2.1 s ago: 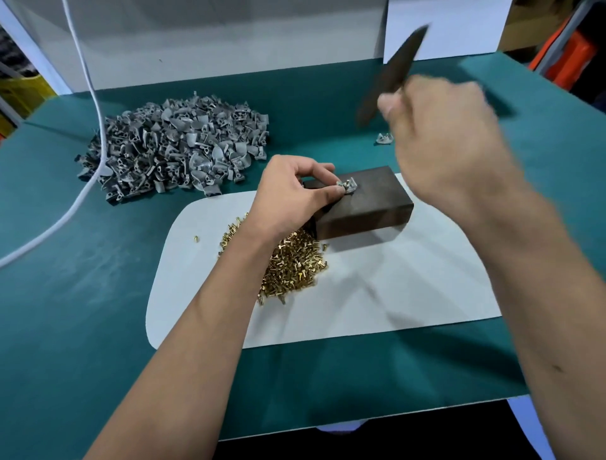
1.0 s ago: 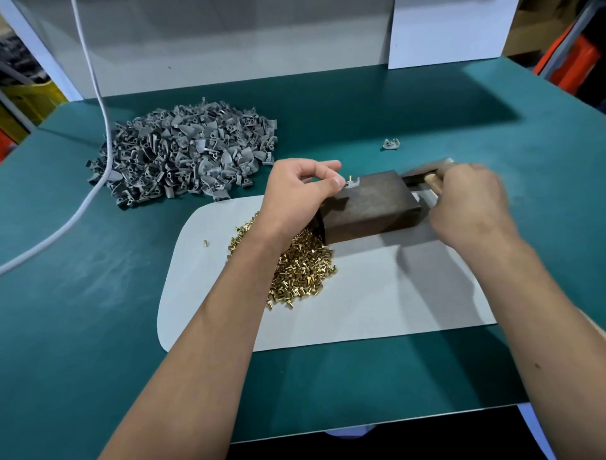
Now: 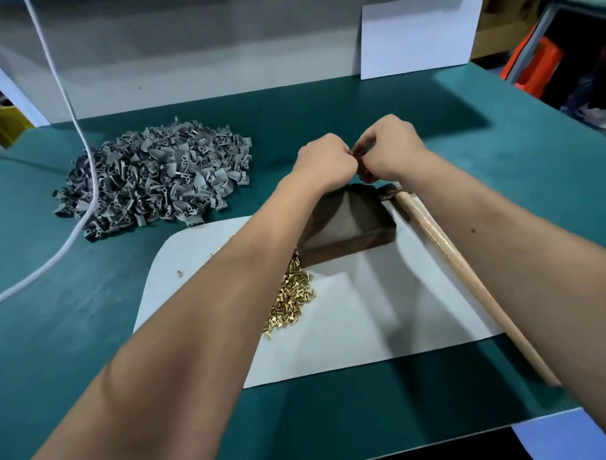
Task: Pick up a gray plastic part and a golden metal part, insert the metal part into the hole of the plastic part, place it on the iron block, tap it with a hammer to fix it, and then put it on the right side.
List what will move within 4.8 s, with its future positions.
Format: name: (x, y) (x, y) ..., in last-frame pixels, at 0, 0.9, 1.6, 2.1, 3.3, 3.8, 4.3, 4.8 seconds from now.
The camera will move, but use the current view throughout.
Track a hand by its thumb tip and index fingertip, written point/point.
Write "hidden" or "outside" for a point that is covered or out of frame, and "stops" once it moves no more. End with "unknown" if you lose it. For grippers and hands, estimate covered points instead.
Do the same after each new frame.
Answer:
gray plastic clip: (336, 191) (348, 174) (348, 174) hidden hidden hidden hidden hidden
gray plastic clip: hidden hidden (201, 188) (265, 167) (304, 177) (313, 180) (316, 189) (320, 189)
left hand: (338, 168)/(357, 171) (202, 221)/(201, 209) (200, 184)/(202, 193) (269, 176)/(269, 161) (306, 190)/(302, 173) (312, 191)/(311, 180) (312, 200)/(315, 188) (319, 205)/(318, 185)
right hand: (363, 163)/(351, 160) (245, 287)/(236, 274) (240, 270)/(239, 272) (296, 189)/(297, 187) (325, 176)/(322, 172) (323, 175)/(329, 170) (327, 185)/(337, 162) (330, 186)/(345, 165)

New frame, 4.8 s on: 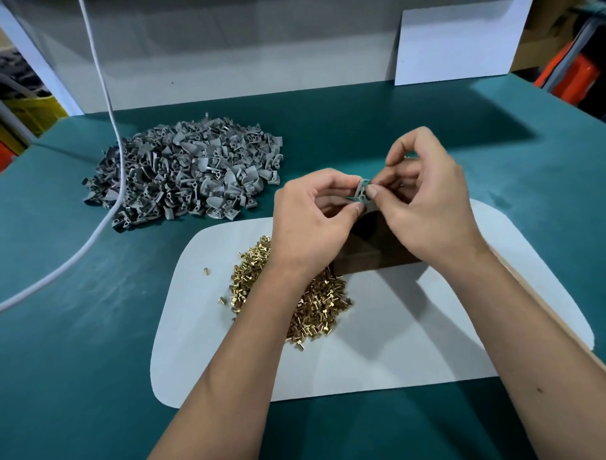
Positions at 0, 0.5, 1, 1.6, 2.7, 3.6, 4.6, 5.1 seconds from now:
gray plastic clip: (362, 192) (354, 188) (358, 181) (356, 188) (360, 185) (360, 182) (363, 193) (374, 217)
small brass rivet: (362, 185) (363, 186) (365, 182) hidden (367, 186) (363, 184) (371, 203) (374, 211)
left hand: (358, 209)/(359, 187) (358, 203)/(354, 177) (356, 197)/(354, 172) (356, 208)/(351, 183) (356, 201)/(354, 178) (360, 200)/(353, 181) (359, 200)/(359, 180) (373, 217)/(370, 214)
right hand: (373, 189)/(392, 167) (369, 186)/(363, 179) (369, 180)/(366, 183) (366, 186)/(364, 191) (377, 181)/(367, 185) (372, 175)/(368, 179) (371, 168)/(372, 195) (445, 211)/(468, 220)

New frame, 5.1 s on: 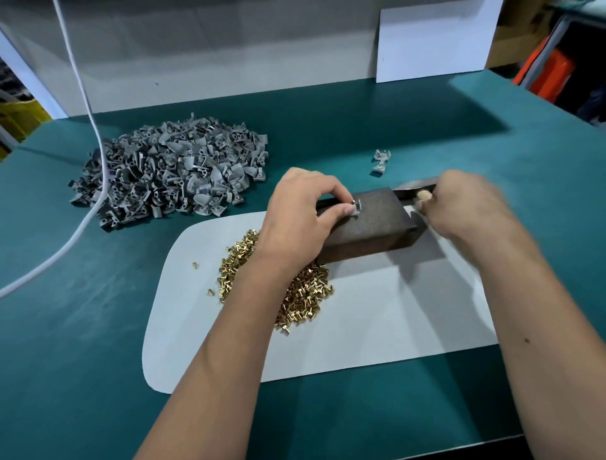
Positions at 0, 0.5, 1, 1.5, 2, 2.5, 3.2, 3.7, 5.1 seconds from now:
hammer with wooden handle: (419, 191) (383, 154) (369, 166) (395, 114) (365, 167) (381, 128) (414, 157) (422, 195) (419, 197)
gray plastic clip: (354, 208) (355, 207) (352, 208) (355, 206) (353, 208) (352, 206) (351, 205) (352, 203) (369, 166)
left hand: (353, 207)/(350, 205) (343, 210)/(340, 209) (345, 211)/(341, 210) (347, 212)/(341, 210) (344, 212)/(338, 211) (344, 212)/(338, 211) (340, 205)/(343, 209) (341, 203)/(341, 210) (319, 162)/(332, 161)
right hand: (423, 200)/(443, 208) (382, 164)/(389, 195) (367, 175)/(395, 196) (378, 139)/(395, 166) (364, 174)/(390, 194) (368, 146)/(387, 177) (417, 171)/(436, 199) (427, 202)/(431, 197) (406, 142)/(383, 135)

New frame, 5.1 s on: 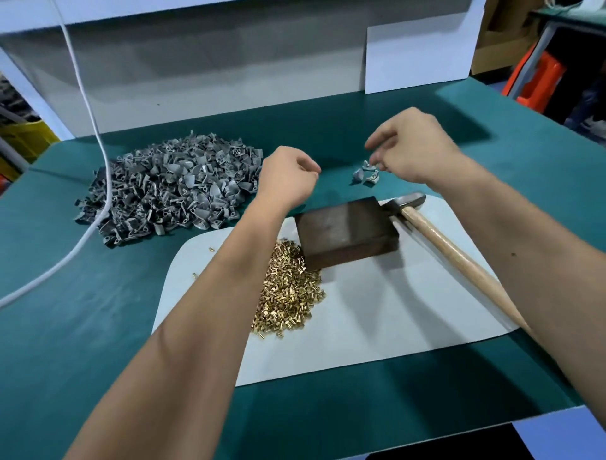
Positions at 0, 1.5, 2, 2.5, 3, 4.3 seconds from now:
gray plastic clip: hidden (211, 199) (267, 172) (307, 182) (325, 191) (325, 189)
left hand: (309, 175)/(321, 174) (196, 191)/(211, 205) (263, 170)/(260, 166) (311, 196)/(309, 175) (321, 207)/(322, 182) (321, 204)/(321, 186)
right hand: (388, 154)/(367, 148) (244, 264)/(235, 274) (304, 204)/(301, 200) (345, 188)/(341, 196) (335, 188)/(332, 190) (340, 188)/(335, 186)

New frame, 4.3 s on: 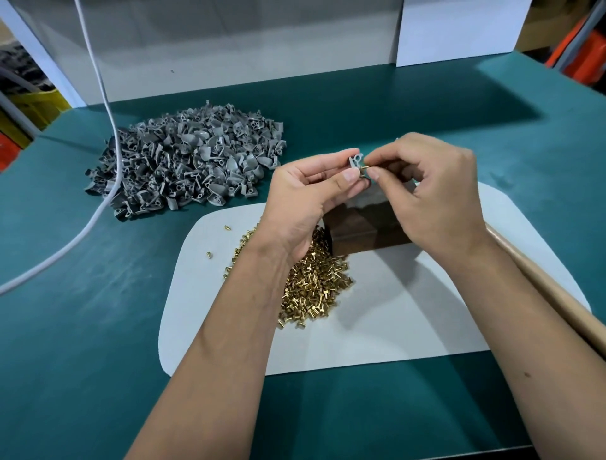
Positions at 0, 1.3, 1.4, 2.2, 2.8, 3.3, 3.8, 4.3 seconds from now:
hammer with wooden handle: (494, 234) (494, 234) (494, 234) (494, 234) (494, 234) (494, 234) (494, 234) (438, 188)
gray plastic clip: (358, 165) (365, 167) (368, 168) (354, 165) (361, 166) (361, 172) (370, 176) (376, 198)
small brass rivet: (364, 168) hidden hidden (362, 169) (367, 171) (369, 180) (370, 188) (372, 195)
left hand: (352, 182)/(352, 162) (364, 183)/(361, 173) (366, 184)/(362, 173) (350, 186)/(346, 176) (359, 186)/(353, 163) (362, 192)/(359, 172) (365, 183)/(363, 177) (367, 200)/(361, 194)
right hand: (376, 164)/(371, 161) (378, 163)/(375, 173) (379, 164)/(376, 173) (370, 171)/(367, 165) (377, 164)/(373, 166) (376, 171)/(371, 173) (383, 177)/(377, 179) (442, 198)/(464, 191)

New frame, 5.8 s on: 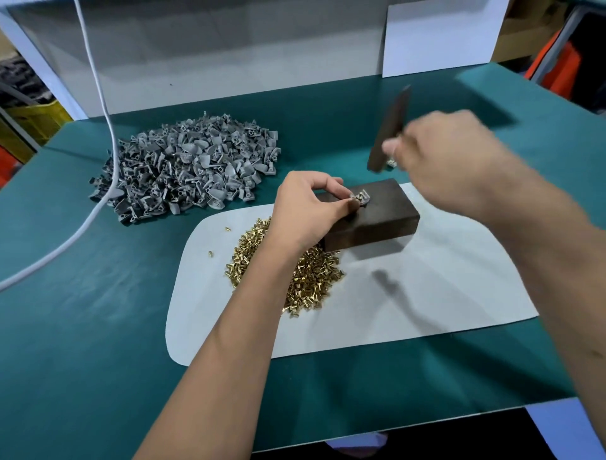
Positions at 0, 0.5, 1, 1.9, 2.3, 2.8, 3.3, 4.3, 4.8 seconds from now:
hammer with wooden handle: (389, 130) (372, 164) (378, 134) (431, 159) (418, 184) (420, 184) stops
gray plastic clip: (362, 197) (358, 202) (361, 198) (357, 196) (359, 196) (364, 172) (388, 163) stops
left hand: (356, 204)/(349, 202) (356, 205)/(351, 202) (357, 205)/(351, 202) (348, 198)/(351, 200) (353, 199)/(353, 201) (357, 172)/(366, 167) (358, 161)/(376, 147) (225, 208)/(231, 197) (242, 219)/(244, 209)
right hand: (388, 137)/(417, 163) (372, 162)/(394, 183) (377, 143)/(402, 166) (447, 184)/(447, 190) (434, 178)/(415, 163) (366, 171)/(364, 170) (404, 139)/(396, 136) (266, 242)/(256, 250) (263, 239)/(252, 246)

